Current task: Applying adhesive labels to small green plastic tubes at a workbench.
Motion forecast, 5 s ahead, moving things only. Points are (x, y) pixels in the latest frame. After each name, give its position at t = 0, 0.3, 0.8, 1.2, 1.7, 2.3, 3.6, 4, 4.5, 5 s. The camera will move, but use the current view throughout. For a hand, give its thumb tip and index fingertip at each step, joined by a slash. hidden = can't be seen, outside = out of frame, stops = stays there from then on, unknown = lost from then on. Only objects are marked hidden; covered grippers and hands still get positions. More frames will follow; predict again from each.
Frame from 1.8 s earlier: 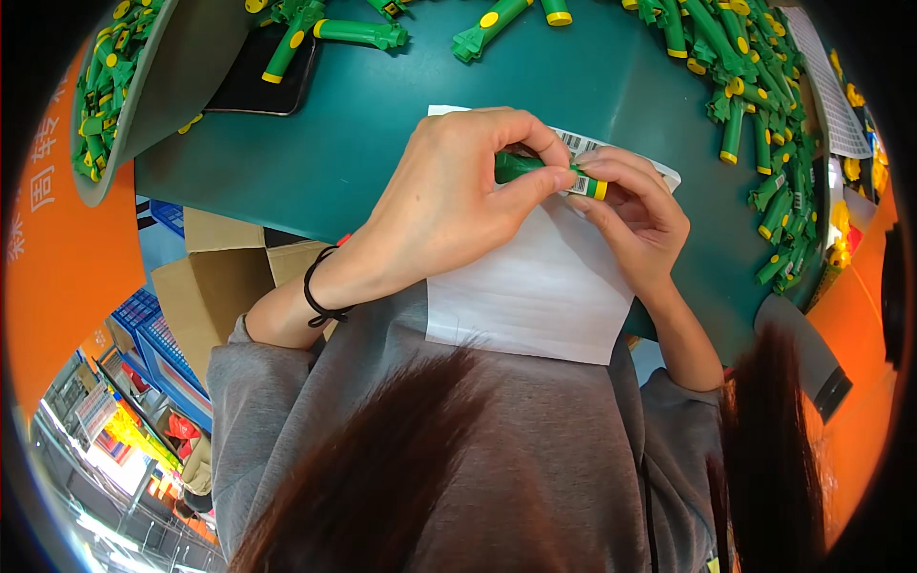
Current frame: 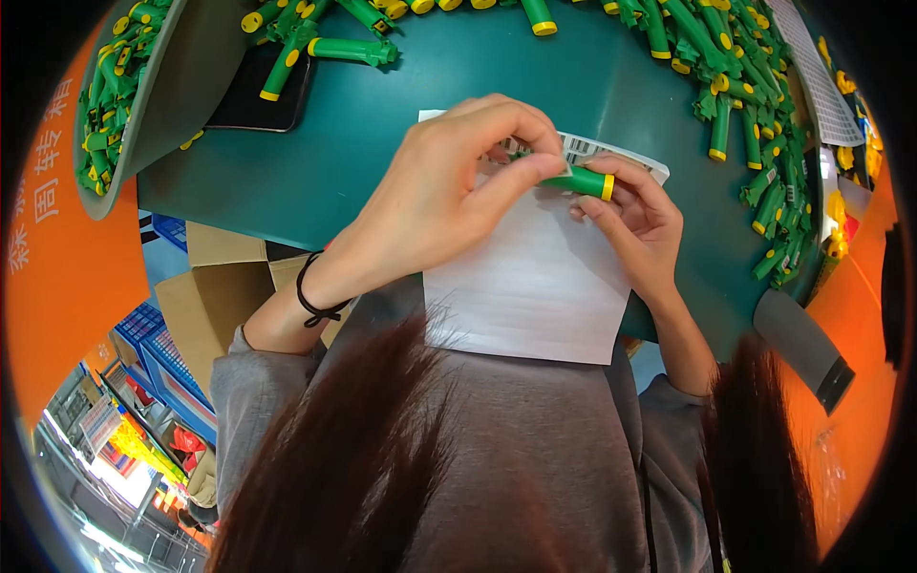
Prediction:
green tube with yellow cap: (566, 179) (561, 198) (559, 202) (571, 202) hidden hidden hidden hidden hidden hidden
green tube with yellow cap: (537, 11) (537, 11) (537, 11) (537, 11) (537, 11) (629, 153) (577, 188) (574, 189) hidden hidden
green tube with yellow cap: (719, 126) (719, 126) (719, 126) (719, 126) (719, 126) (719, 126) (719, 126) (719, 126) (719, 126) (602, 203)
small barcode sticker: (559, 170) (588, 201) (588, 206) (587, 203) hidden hidden hidden hidden hidden hidden
left hand: (534, 159)/(535, 150) (564, 199)/(566, 186) (566, 204)/(566, 191) (570, 180)/(569, 176) unknown
right hand: (585, 205)/(593, 158) (584, 226)/(600, 179) (579, 230)/(594, 182) (587, 229)/(604, 184) (565, 56)/(584, 30) (650, 171)/(640, 132) (593, 215)/(603, 169) (596, 216)/(604, 174) (717, 141)/(744, 124) (633, 217)/(636, 181)

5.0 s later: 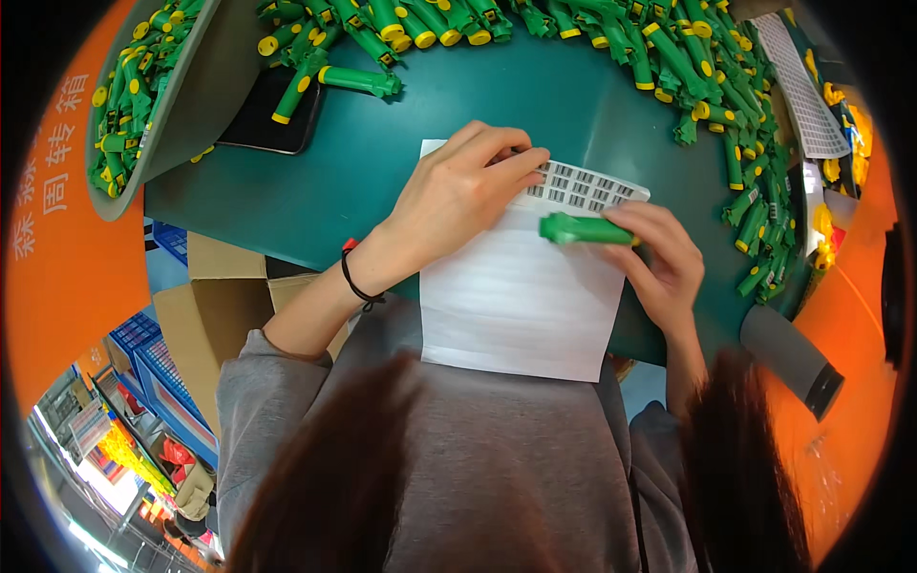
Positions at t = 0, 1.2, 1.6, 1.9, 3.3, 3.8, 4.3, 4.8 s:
green tube with yellow cap: (589, 229) (572, 211) (576, 222) (390, 27) hidden hidden hidden hidden
green tube with yellow cap: (734, 160) (734, 160) (734, 160) hidden (580, 221) (583, 226) (582, 231) hidden
small barcode sticker: hidden hidden hidden hidden (608, 229) (605, 232) (600, 231) (105, 61)
left hand: (525, 181)/(537, 161) (581, 211)/(576, 198) (599, 218)/(583, 213) (335, 74)/(357, 55) (593, 222)/(592, 212) (590, 225)/(592, 212) (608, 226)/(587, 217) (109, 58)/(124, 44)
right hand: (617, 242)/(620, 208) (588, 237)/(598, 196) (591, 246)/(609, 199) (692, 181)/(713, 154) (598, 241)/(605, 200) (591, 247)/(599, 204) (596, 254)/(605, 209) (718, 169)/(721, 139)

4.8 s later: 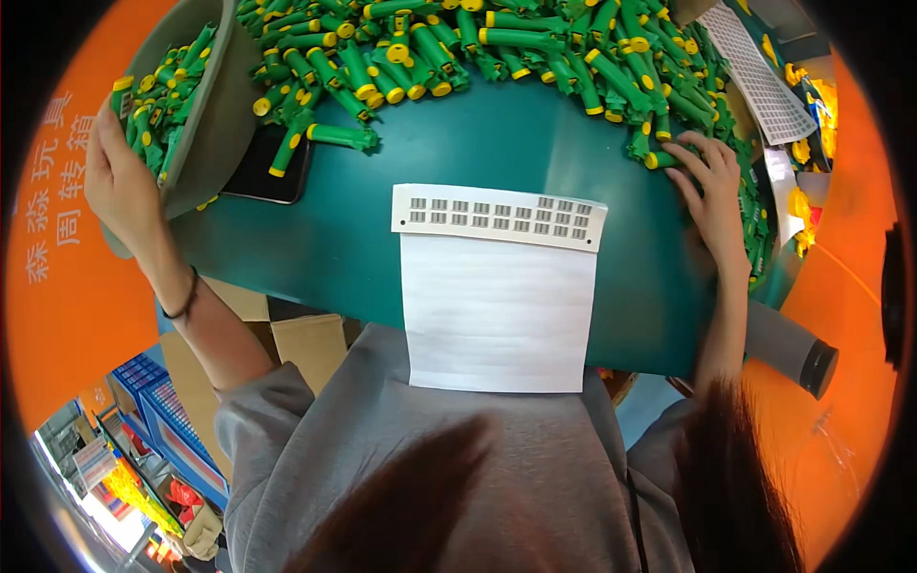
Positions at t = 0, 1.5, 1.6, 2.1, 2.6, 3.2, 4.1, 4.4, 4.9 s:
green tube with yellow cap: (668, 159) (555, 230) (555, 231) (558, 235) (123, 101) hidden hidden hidden hidden
green tube with yellow cap: (639, 139) (639, 139) (639, 139) (639, 139) (638, 141) (611, 208) (564, 230) (561, 236) (566, 237)
left hand: (131, 101)/(142, 90) (562, 233)/(558, 225) (560, 236)/(554, 227) (571, 236)/(560, 227) (129, 91)/(153, 78) (542, 205)/(552, 194) (559, 230)/(557, 220) (558, 239)/(556, 229) (568, 242)/(558, 230)
right hand: (676, 173)/(674, 143) (573, 257)/(584, 219) (572, 258)/(582, 220) (575, 259)/(585, 221) (666, 158)/(636, 125) (639, 217)/(628, 188) (577, 253)/(584, 217) (573, 259)/(580, 225) (573, 264)/(582, 227)

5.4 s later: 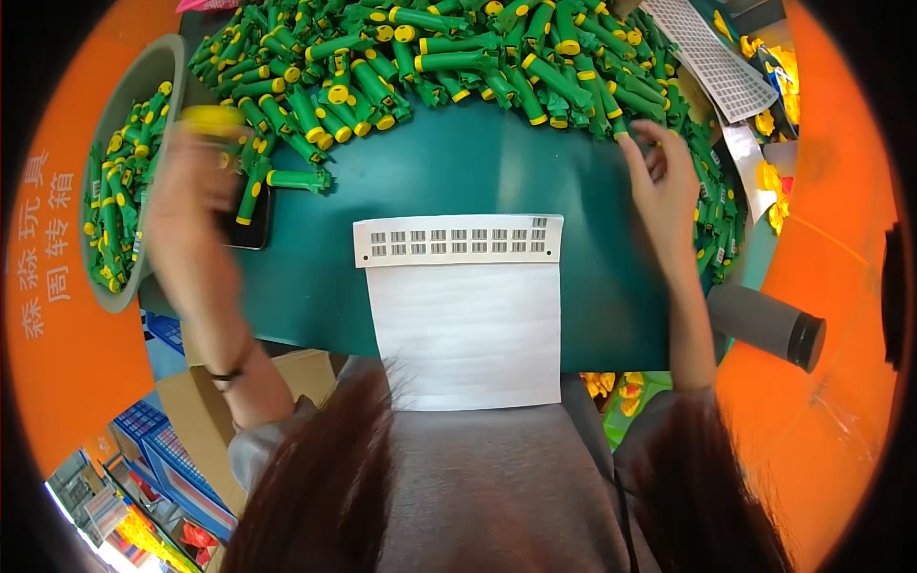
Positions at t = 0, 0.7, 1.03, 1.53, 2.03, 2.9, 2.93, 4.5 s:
white barcode label sheet: (464, 311) (464, 311) (464, 311) (464, 311) (464, 311) (464, 311) (464, 311) (444, 304)
green tube with yellow cap: (616, 119) (538, 292) (519, 274) (518, 252) (521, 255) (494, 263) (469, 255) hidden
small barcode sticker: (539, 223) (537, 216) (537, 212) (535, 206) (545, 252) hidden hidden hidden
left hand: (198, 149)/(215, 154) (523, 226)/(530, 203) (527, 216)/(527, 201) (517, 210)/(516, 204) (528, 254)/(524, 243) (531, 253)/(529, 260) (518, 247)/(519, 251) (385, 226)/(375, 187)
right hand: (620, 147)/(631, 129) (573, 295)/(561, 264) (550, 279)/(536, 251) (547, 264)/(542, 226) (548, 272)/(549, 230) (559, 268)/(568, 214) (561, 260)/(575, 201) (553, 220)/(549, 203)

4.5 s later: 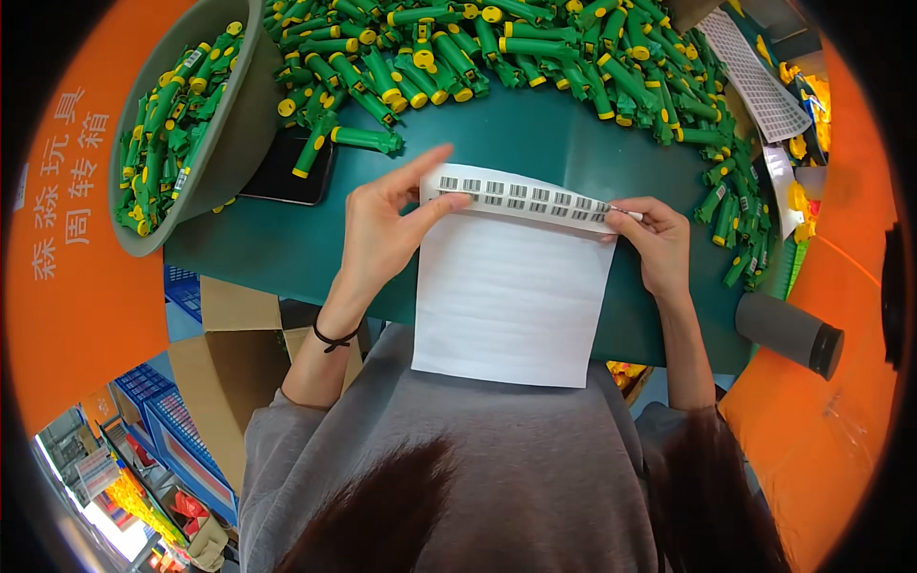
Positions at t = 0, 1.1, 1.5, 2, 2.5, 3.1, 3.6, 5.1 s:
white barcode label sheet: (513, 276) (511, 263) (509, 262) (521, 270) (519, 268) (522, 272) (525, 270) (537, 272)
left hand: (458, 196)/(449, 158) (487, 183)/(495, 149) (484, 181)/(494, 147) (477, 196)/(475, 163) (465, 189)/(465, 162) (468, 189)/(465, 163) (466, 190)/(462, 164) (455, 184)/(454, 159)
right hand: (611, 214)/(608, 198) (540, 186)/(534, 156) (543, 180)/(541, 150) (529, 191)/(514, 156) (550, 190)/(544, 158) (576, 192)/(569, 161) (593, 202)/(590, 172) (701, 149)/(697, 120)

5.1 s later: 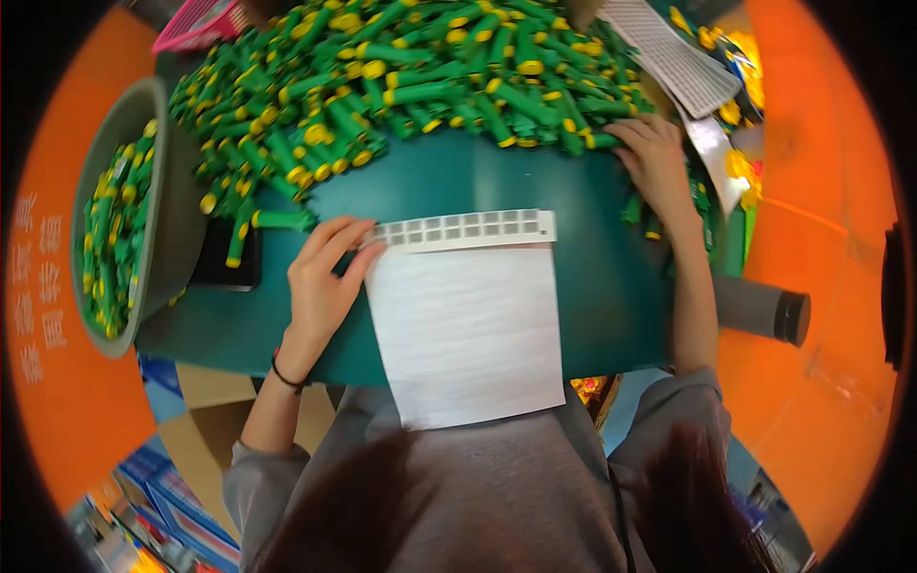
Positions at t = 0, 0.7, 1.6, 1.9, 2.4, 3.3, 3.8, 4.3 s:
white barcode label sheet: (464, 315) (452, 321) (446, 324) (455, 331) (455, 331) (455, 331) (452, 317) (449, 318)
green tube with yellow cap: (609, 140) (454, 278) (367, 286) (381, 296) (436, 278) (439, 293) hidden hidden
left hand: (376, 244)/(369, 220) (380, 236)/(378, 221) (370, 233)/(370, 220) (379, 227)/(371, 225) (441, 274)/(437, 264) (468, 289)/(463, 286) (317, 214)/(307, 191) (400, 244)/(393, 226)
right hand: (623, 148)/(614, 120) (475, 283)/(473, 254) (408, 268)/(369, 253) (427, 289)/(403, 264) (483, 283)/(475, 247) (484, 301)/(471, 260) (445, 234)/(435, 208) (442, 235)/(432, 217)

